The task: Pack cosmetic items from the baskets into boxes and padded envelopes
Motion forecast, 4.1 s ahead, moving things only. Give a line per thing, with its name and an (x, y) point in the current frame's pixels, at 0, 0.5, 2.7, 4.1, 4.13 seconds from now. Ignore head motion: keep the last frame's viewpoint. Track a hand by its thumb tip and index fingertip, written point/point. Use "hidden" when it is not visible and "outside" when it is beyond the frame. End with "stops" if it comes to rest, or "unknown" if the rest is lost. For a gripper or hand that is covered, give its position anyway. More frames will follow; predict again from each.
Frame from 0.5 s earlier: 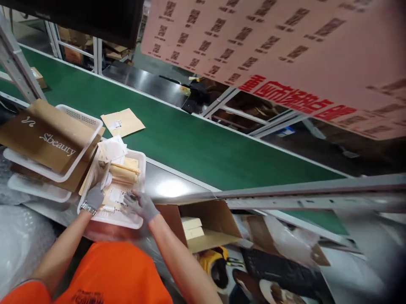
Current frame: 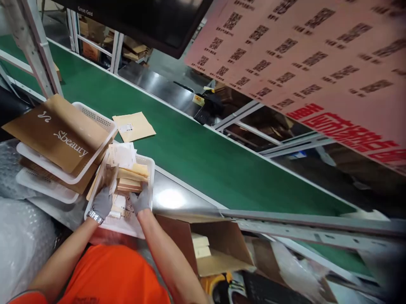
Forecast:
orange and cream cosmetic box: (129, 183) (246, 268) (202, 262) stops
white printed card with QR code: (112, 180) (114, 185) (135, 220) (122, 222) (122, 222)
left hand: (110, 194)/(110, 189) (107, 192)/(108, 186) (127, 198)/(133, 198) (118, 214)/(116, 206) (115, 214)/(115, 207)
right hand: (140, 180)/(137, 181) (271, 297)/(280, 270) unknown

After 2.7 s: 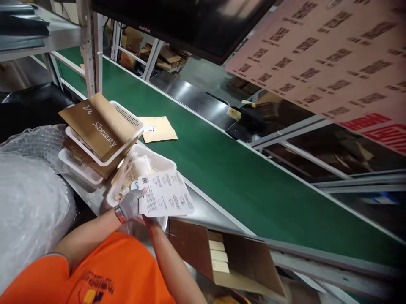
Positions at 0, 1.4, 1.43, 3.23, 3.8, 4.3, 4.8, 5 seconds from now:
white printed card with QR code: (165, 194) (154, 192) stops
small clear plastic bag: hidden (138, 196) (138, 195) (116, 182) (120, 182) (119, 182) (121, 182) (123, 181)
left hand: (150, 187)/(154, 190) (138, 202)/(137, 194) (136, 201)/(136, 195) (107, 181)/(107, 182) (110, 181)/(111, 182) (109, 181)/(110, 182) (113, 180)/(114, 185) (116, 180)/(116, 186)

